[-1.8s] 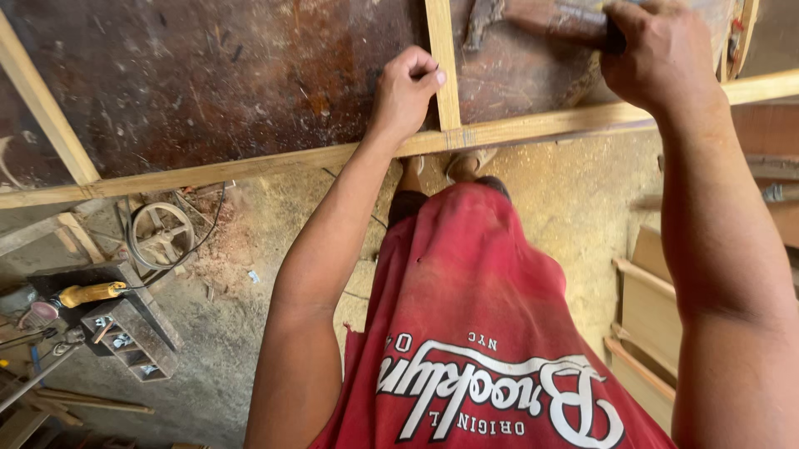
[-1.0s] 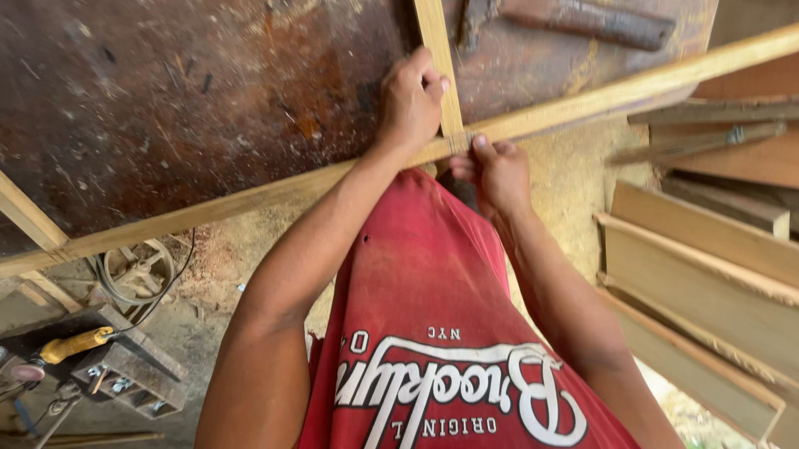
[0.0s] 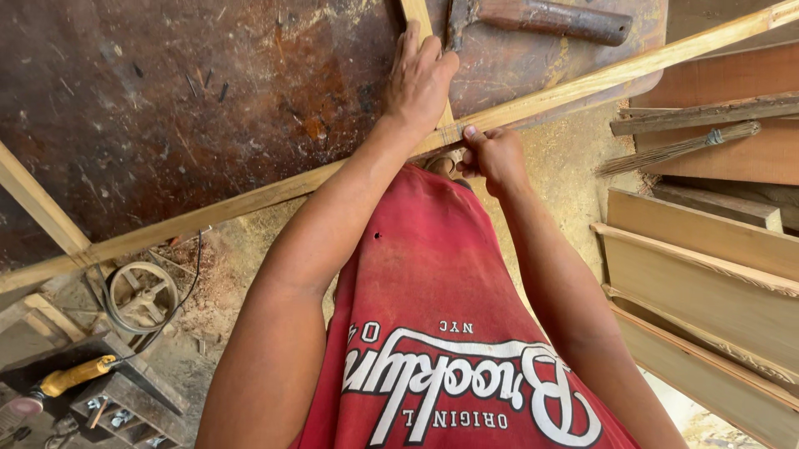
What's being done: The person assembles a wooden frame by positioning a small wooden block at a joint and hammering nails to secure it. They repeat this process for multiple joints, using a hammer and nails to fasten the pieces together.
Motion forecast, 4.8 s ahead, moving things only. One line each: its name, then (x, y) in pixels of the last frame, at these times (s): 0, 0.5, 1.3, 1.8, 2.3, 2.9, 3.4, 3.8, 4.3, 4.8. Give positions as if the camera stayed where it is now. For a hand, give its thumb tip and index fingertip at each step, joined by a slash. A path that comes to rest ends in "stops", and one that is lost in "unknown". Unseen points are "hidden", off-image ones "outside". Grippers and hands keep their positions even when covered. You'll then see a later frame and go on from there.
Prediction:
light wooden frame: (449, 135) (436, 133) (379, 109) stops
left hand: (443, 69)/(443, 74) (437, 57)/(437, 66) (308, 240)/(307, 236) (334, 264)/(330, 267) (322, 311)/(324, 308) (366, 345)/(370, 344) (329, 351)/(331, 350) (355, 365)/(361, 364) (337, 374)/(343, 373) (272, 366)/(275, 364)
right hand: (468, 127)/(464, 147) (459, 125)/(461, 146) (552, 239)/(553, 246) (532, 221)/(534, 215) (478, 243)/(486, 236) (342, 214)/(348, 199) (281, 153)/(292, 133) (243, 124)/(263, 114) (224, 160)/(238, 142) (207, 128)/(221, 108)

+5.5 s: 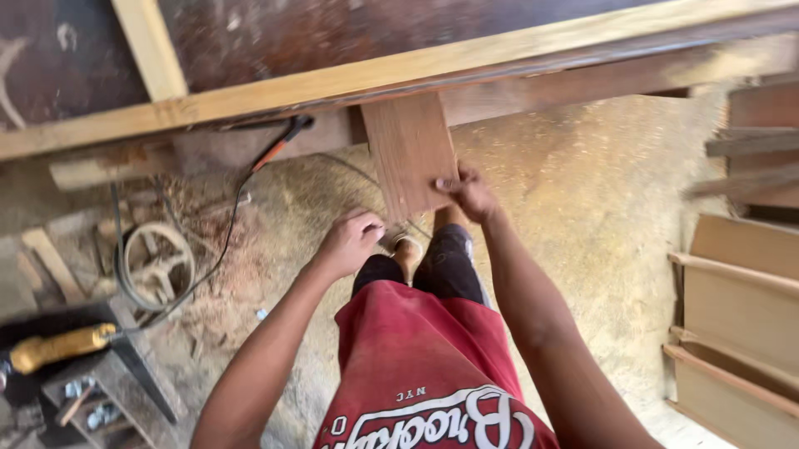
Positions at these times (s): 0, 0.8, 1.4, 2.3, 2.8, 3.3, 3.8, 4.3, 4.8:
small rectangular plywood piece: (409, 152) (650, 181) (652, 157) (658, 110) (658, 99) stops
light wooden frame: (474, 54) (623, 39) (648, 45) (655, 58) (692, 35) stops
left hand: (380, 232)/(380, 231) (582, 66)/(571, 65) (588, 71)/(579, 73) (596, 60)/(587, 59) outside (666, 80)/outside (660, 77)/outside (647, 75)/outside (635, 74)/outside
right hand: (439, 187)/(438, 166) (629, 242)/(622, 215) (662, 221)/(639, 189) (669, 161)/(653, 145) outside outside outside outside outside

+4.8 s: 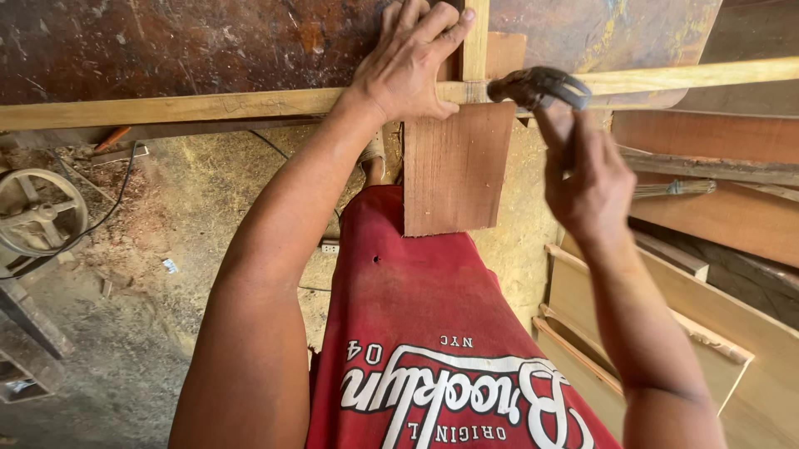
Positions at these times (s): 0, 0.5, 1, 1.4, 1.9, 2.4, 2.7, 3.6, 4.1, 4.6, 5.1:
claw hammer with wooden handle: (556, 118) (535, 145) (542, 148) (538, 149) (550, 142) (634, 145) (619, 127) (586, 116) (578, 138) (575, 140) (572, 138)
left hand: (450, 110)/(470, 8) (452, 106)/outside (444, 78)/(457, 73) (481, 54)/(489, 51) (497, 64)/(495, 67) (496, 71)/(495, 70) (493, 71)/(504, 55) (484, 69)/(483, 67) (470, 115)/outside (459, 107)/(462, 12) (456, 104)/(466, 17)
right hand: (559, 129)/(574, 97) (524, 159)/(515, 121) (521, 170)/(550, 126) (509, 177)/(532, 128) (514, 178)/(554, 135) (566, 177)/(610, 161) (558, 165)/(606, 144) (560, 151)/(592, 96) (553, 168)/(580, 118) (549, 173)/(552, 122) (543, 171)/(570, 113)

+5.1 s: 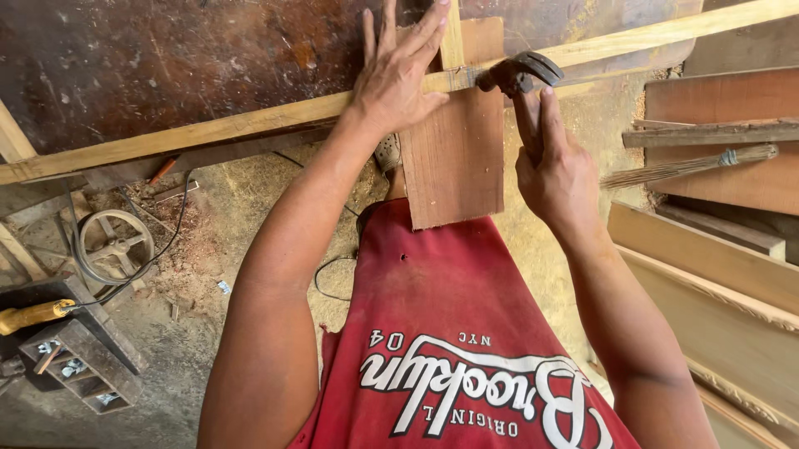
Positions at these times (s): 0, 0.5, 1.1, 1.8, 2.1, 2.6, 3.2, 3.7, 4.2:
claw hammer with wooden handle: (526, 107) (500, 87) (515, 75) (512, 61) (514, 63) (474, 101) (502, 104) (451, 43) (391, 82)
left hand: (440, 97)/(433, 13) (435, 93)/(429, 13) (435, 94)/(426, 18) (433, 86)/(429, 9) (433, 88)/(433, 15) (446, 76)/(438, 0) (439, 89)/(436, 11) (328, 106)/(292, 59) (257, 106)/(252, 104)
right hand: (529, 147)/(541, 85) (509, 131)/(536, 60) (521, 114)/(520, 59) (532, 110)/(512, 44) (532, 107)/(524, 47) (526, 120)/(516, 63) (528, 132)/(550, 65) (494, 53)/(488, 16) outside

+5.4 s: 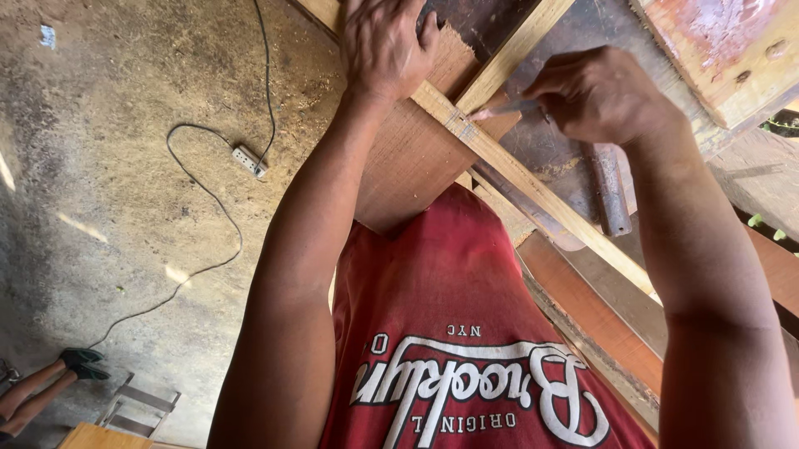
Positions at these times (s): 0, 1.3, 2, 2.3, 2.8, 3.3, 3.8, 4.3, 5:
pincers with orange handles: outside outside outside outside outside outside (344, 112) (452, 178) (576, 162)
metal putty knife: (512, 107) (700, 110) outside stops
right hand: (539, 92)/(520, 95) (682, 128)/(685, 119) (573, 257)/(572, 260) (541, 252)/(540, 256) (422, 199)/(419, 198) (404, 234)/(404, 228) (359, 197)/(379, 174) (454, 263)/(459, 227) (667, 264)/(671, 248)

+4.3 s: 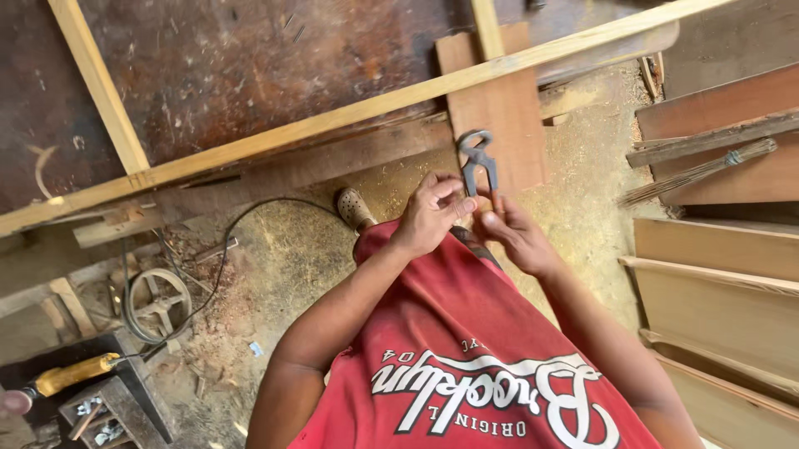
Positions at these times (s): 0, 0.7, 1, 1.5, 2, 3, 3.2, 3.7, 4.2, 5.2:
pincers with orange handles: (479, 172) (647, 40) (597, 14) (548, 20) (550, 2) outside outside outside (432, 26) (359, 74)
left hand: (466, 200)/(468, 187) (560, 77)/(564, 78) (541, 58)/(548, 47) (532, 61)/(521, 37) (521, 53)/(512, 43) (526, 53)/(521, 42) (536, 48)/(519, 23) (526, 49)/(509, 12) (406, 46)/(407, 45) (353, 89)/(358, 73)
right hand: (485, 222)/(474, 197) (599, 39)/(598, 25) outside/(546, 14) (510, 23)/(510, 40) outside/(500, 12) (486, 8)/(485, 27) (492, 7)/(485, 10) (473, 22)/(474, 21) outside (683, 37)/(713, 17)

